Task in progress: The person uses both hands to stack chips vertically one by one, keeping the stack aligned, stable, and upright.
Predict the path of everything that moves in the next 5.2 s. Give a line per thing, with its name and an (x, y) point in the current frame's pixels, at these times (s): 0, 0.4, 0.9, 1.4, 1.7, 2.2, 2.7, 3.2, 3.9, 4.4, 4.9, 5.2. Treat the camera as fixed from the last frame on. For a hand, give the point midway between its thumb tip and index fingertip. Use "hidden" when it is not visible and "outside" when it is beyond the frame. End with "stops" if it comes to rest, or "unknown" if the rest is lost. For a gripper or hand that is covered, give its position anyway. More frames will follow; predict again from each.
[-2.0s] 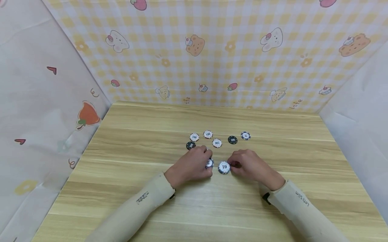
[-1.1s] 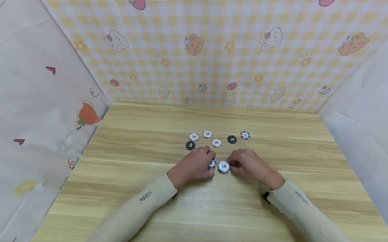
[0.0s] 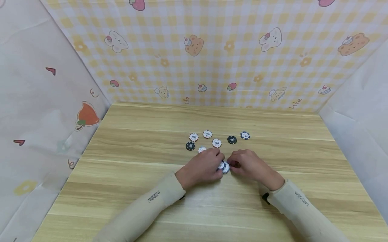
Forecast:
left hand: (219, 167) (221, 167) (224, 167) (223, 167) (216, 166) (207, 159) (201, 154) (199, 152) (197, 155) (199, 155) (201, 155) (202, 157)

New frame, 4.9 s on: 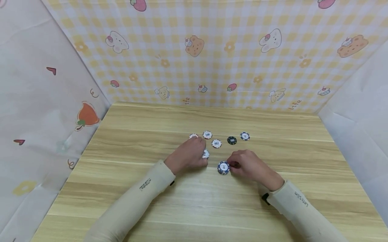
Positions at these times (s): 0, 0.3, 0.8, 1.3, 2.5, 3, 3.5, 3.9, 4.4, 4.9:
white 10 poker chip: (205, 154) (206, 155) (207, 157) (209, 159) (211, 160) (214, 161) (216, 163) (219, 163) (222, 164) (225, 166)
left hand: (201, 155) (202, 157) (204, 158) (206, 159) (208, 161) (210, 163) (213, 165) (215, 166) (219, 166) (221, 168)

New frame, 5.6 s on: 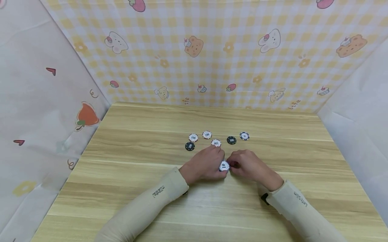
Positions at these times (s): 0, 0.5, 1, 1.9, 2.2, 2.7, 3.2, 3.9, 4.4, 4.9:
black poker chip: (190, 146) (190, 146) (190, 146) (190, 146) (190, 146) (191, 146) (192, 148) (195, 150) (200, 152) (205, 155)
left hand: (221, 167) (216, 166) (201, 159) (185, 148) (185, 147) (185, 150) (186, 152) (190, 152) (195, 154) (200, 157)

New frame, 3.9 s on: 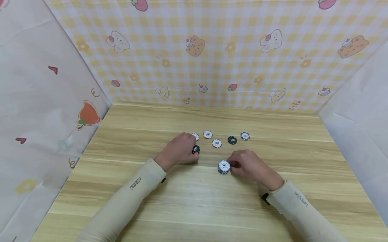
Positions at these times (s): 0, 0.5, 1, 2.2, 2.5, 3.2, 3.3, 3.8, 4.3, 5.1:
black poker chip: (196, 149) (201, 151) (206, 155) (215, 160) (218, 161) (222, 163) (223, 163) stops
left hand: (191, 152) (196, 154) (201, 157) (212, 163) (214, 163) (219, 165) (219, 165) stops

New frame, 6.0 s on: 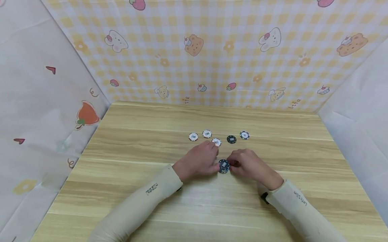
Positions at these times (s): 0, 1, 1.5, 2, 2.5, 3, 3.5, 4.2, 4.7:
white and red 100 poker chip: (193, 136) hidden hidden hidden (197, 142) (198, 145) (200, 147) (205, 149) (208, 152)
left hand: (215, 161) (197, 144) (193, 140) (193, 138) (190, 143) (191, 149) (194, 151) (200, 151) (204, 152)

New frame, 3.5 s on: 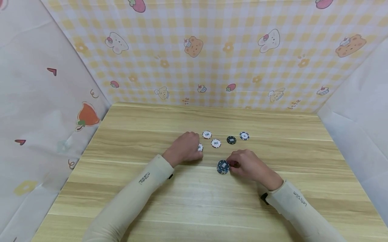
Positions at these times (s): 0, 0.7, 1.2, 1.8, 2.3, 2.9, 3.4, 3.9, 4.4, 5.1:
white and red 100 poker chip: (200, 147) (205, 149) (207, 152) (211, 158) (214, 161) (218, 163) (221, 163) stops
left hand: (193, 152) (200, 152) (204, 153) (208, 159) (211, 162) (215, 164) (218, 165) (220, 165) (220, 165) (214, 169)

